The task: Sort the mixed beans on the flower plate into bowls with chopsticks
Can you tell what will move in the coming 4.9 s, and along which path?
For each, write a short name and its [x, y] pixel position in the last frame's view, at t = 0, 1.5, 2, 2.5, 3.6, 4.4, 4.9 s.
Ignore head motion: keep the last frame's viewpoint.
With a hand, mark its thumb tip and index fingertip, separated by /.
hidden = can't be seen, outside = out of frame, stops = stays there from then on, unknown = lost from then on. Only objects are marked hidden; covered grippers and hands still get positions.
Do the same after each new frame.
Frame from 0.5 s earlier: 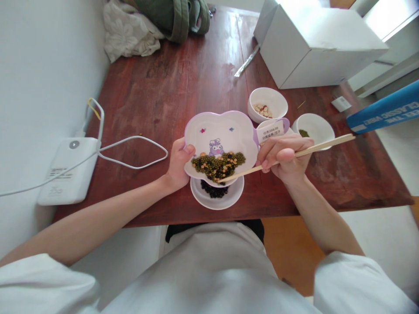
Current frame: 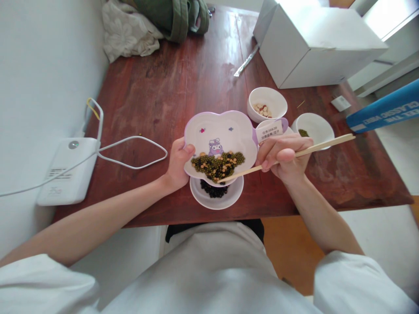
pair of wooden chopsticks: [286, 159] [288, 157] [284, 154] [281, 144] [283, 149] [288, 160] [278, 161]
left hand: [197, 140]/[181, 155] [197, 138]/[181, 152] [197, 138]/[183, 152] [191, 140]/[183, 152] [192, 136]/[182, 154] [195, 137]/[185, 155] [192, 137]/[189, 152]
right hand: [286, 154]/[261, 172] [292, 148]/[265, 171] [291, 142]/[265, 168] [281, 155]/[258, 160] [296, 135]/[259, 158] [270, 158]/[257, 177] [265, 159]/[253, 173]

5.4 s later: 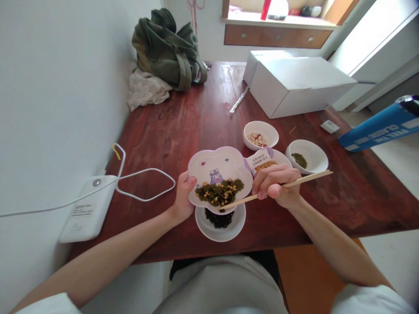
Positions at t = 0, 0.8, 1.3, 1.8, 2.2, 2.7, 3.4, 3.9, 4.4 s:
pair of wooden chopsticks: [276, 190] [278, 188] [275, 191] [278, 190] [278, 194] [278, 190] [285, 189] [294, 185] [281, 187]
right hand: [270, 201]/[260, 203] [267, 191]/[258, 200] [267, 197]/[259, 204] [268, 198]/[260, 203] [268, 209]/[260, 207] [270, 204]/[261, 204] [276, 193]/[266, 204] [276, 184]/[268, 199] [269, 188]/[261, 201]

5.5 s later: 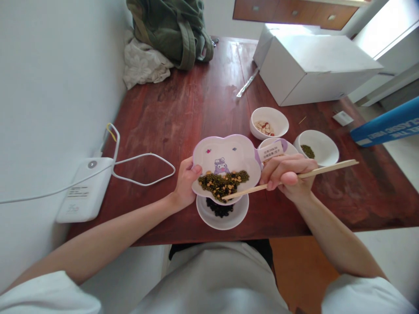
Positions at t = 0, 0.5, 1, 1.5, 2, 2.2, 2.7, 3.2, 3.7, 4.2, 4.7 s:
pair of wooden chopsticks: [290, 180] [290, 181] [291, 178] [292, 184] [301, 182] [296, 185] [292, 184] [286, 181] stops
left hand: [205, 162]/[209, 167] [205, 162]/[207, 168] [203, 161]/[198, 172] [203, 162]/[203, 171] [203, 163]/[203, 170] [203, 162]/[203, 169] [204, 162]/[201, 171] [205, 163]/[204, 170] [203, 162]/[201, 171] [203, 162]/[202, 168] [203, 161]/[200, 167]
right hand: [284, 185]/[269, 194] [288, 192]/[270, 197] [297, 181]/[272, 191] [276, 191]/[266, 198] [288, 185]/[269, 192] [277, 188]/[263, 193] [272, 187]/[262, 194] [276, 186]/[262, 192] [277, 186]/[264, 193] [282, 188]/[267, 195] [275, 190]/[265, 194]

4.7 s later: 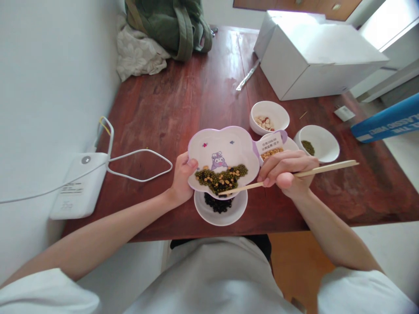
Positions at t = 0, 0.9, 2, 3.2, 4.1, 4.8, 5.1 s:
right hand: [275, 186]/[264, 191] [276, 177]/[264, 184] [279, 171]/[266, 183] [276, 180]/[263, 187] [272, 191]/[261, 190] [283, 193]/[267, 190] [278, 186]/[266, 187]

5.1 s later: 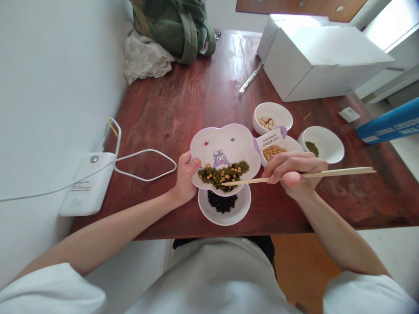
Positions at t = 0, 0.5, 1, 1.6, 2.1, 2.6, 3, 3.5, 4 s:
pair of wooden chopsticks: [298, 176] [295, 176] [304, 175] [297, 177] [295, 176] [293, 177] [290, 177] [293, 176] [295, 177]
right hand: [282, 185]/[270, 187] [282, 187]/[269, 190] [296, 187]/[277, 189] [294, 189]/[275, 190] [288, 185]/[272, 190] [280, 186]/[270, 190] [281, 184]/[268, 189] [293, 177]/[272, 187] [285, 179]/[269, 189]

